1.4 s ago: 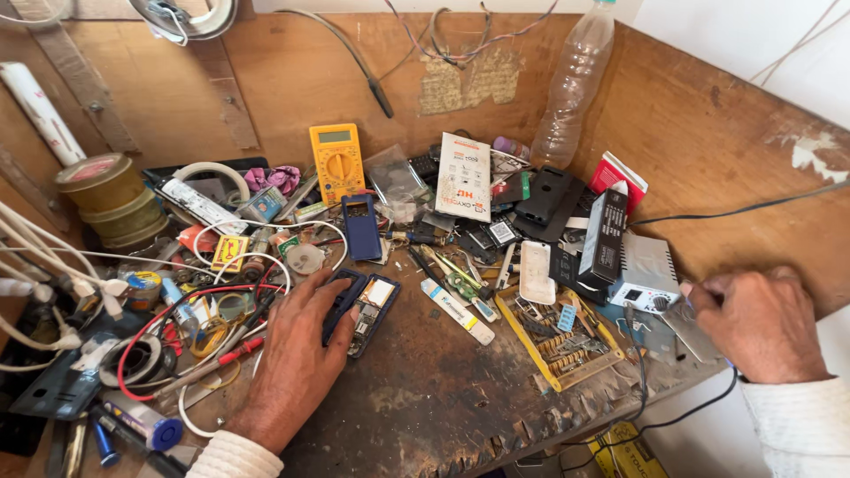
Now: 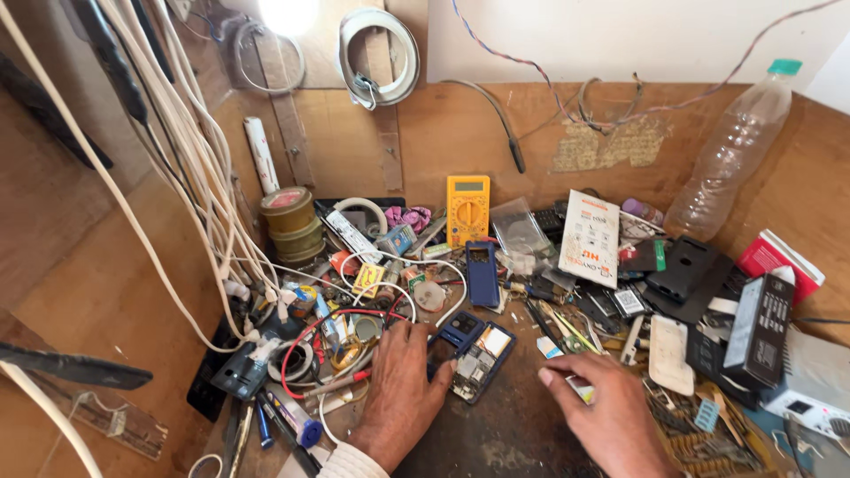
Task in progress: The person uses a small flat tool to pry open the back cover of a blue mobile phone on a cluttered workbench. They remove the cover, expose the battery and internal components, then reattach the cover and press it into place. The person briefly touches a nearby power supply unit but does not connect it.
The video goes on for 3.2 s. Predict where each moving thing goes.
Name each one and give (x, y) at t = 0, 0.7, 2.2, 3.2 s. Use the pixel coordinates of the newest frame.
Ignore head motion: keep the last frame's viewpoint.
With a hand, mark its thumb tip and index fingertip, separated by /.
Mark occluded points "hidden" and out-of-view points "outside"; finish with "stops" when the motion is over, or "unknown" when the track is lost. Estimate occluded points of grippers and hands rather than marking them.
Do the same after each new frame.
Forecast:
left hand: (447, 366)/(432, 331) (447, 361)/(434, 354) (475, 383)/(458, 359) (419, 390)/(405, 363)
right hand: (543, 378)/(551, 369) (516, 385)/(526, 375) (600, 351)/(597, 341) (535, 300)/(541, 285)

